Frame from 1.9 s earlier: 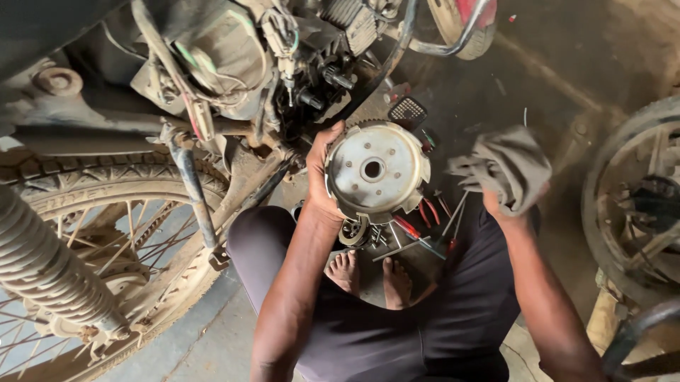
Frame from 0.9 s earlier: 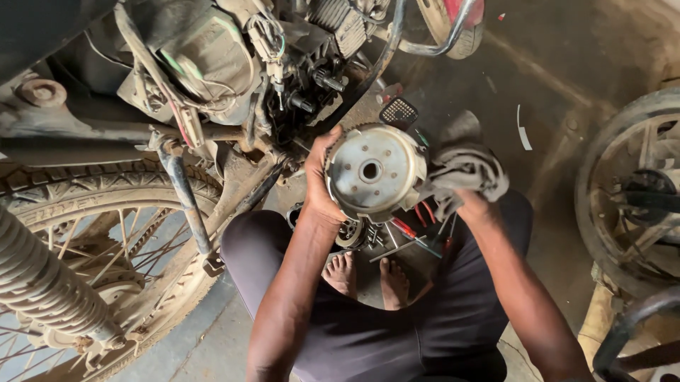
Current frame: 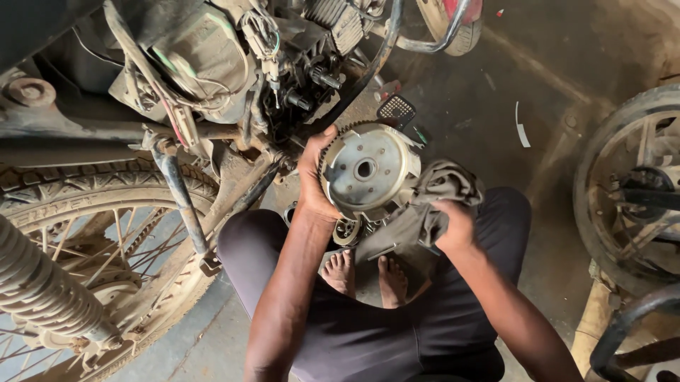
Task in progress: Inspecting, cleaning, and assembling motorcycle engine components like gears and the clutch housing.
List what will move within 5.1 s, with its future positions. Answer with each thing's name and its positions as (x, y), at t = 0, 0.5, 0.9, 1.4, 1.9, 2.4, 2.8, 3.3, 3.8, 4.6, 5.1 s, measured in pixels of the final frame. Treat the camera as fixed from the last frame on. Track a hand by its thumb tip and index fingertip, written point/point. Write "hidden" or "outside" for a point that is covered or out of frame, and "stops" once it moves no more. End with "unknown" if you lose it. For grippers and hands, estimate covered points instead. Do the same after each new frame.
silver clutch basket with ring gear: (368, 170) (356, 161) (354, 164) (355, 165) (368, 163) (376, 173) (394, 179) (366, 159) (375, 171) (326, 121) (321, 114)
grey cleaning rag: (430, 202) (426, 228) (405, 229) (418, 235) (382, 168) (400, 188) (423, 205) (444, 191) hidden hidden hidden
left hand: (327, 130)/(355, 135) (309, 125)/(344, 123) (308, 129)/(344, 126) (306, 133)/(345, 128) (322, 125)/(371, 130) (361, 138)/(378, 135) (385, 153)/(389, 141) (330, 130)/(353, 128) (364, 137)/(371, 142) (416, 165)/(396, 135) (416, 158)/(397, 133)
right hand: (429, 211)/(431, 195) (414, 226)/(418, 214) (386, 231)/(392, 217) (409, 247)/(407, 229) (370, 204)/(387, 164) (393, 196)/(402, 177) (424, 194)/(429, 178) (444, 188)/(447, 181) (395, 182)/(394, 140) (336, 146)/(321, 115) (303, 130)/(347, 97)

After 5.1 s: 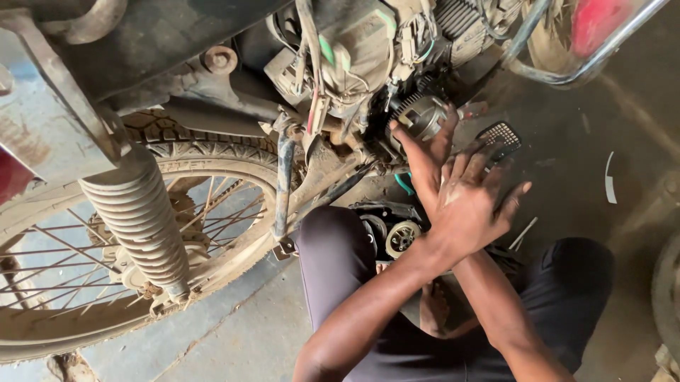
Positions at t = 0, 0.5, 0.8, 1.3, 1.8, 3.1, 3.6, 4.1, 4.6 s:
silver clutch basket with ring gear: (418, 119) (411, 111) (410, 111) (413, 113) (408, 111) (403, 109) stops
left hand: (523, 193)/(508, 161) (524, 192)/(508, 163) (525, 197)/(509, 165) (523, 196)/(506, 166) (524, 199)/(508, 170) (522, 205)/(507, 172) stops
right hand: (396, 130)/(449, 109) (385, 124)/(438, 93) (382, 129)/(434, 90) (384, 128)/(439, 91) (381, 128)/(435, 87) (372, 129)/(426, 83) (387, 126)/(445, 97) (383, 124)/(439, 91) (376, 123)/(432, 88)

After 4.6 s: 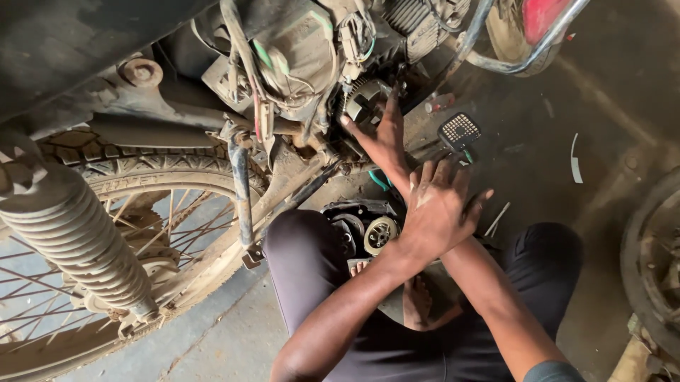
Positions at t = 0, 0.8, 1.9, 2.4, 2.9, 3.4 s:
left hand: (485, 198)/(469, 165) (483, 197)/(465, 166) (413, 145)/(399, 132) (423, 144)/(410, 130) (422, 143)/(409, 131) (394, 136)/(390, 127)
right hand: (344, 124)/(396, 85) (343, 117)/(399, 72) (349, 234)/(346, 227) (348, 234)/(346, 229) (361, 225)/(362, 224) (400, 200)/(393, 204)

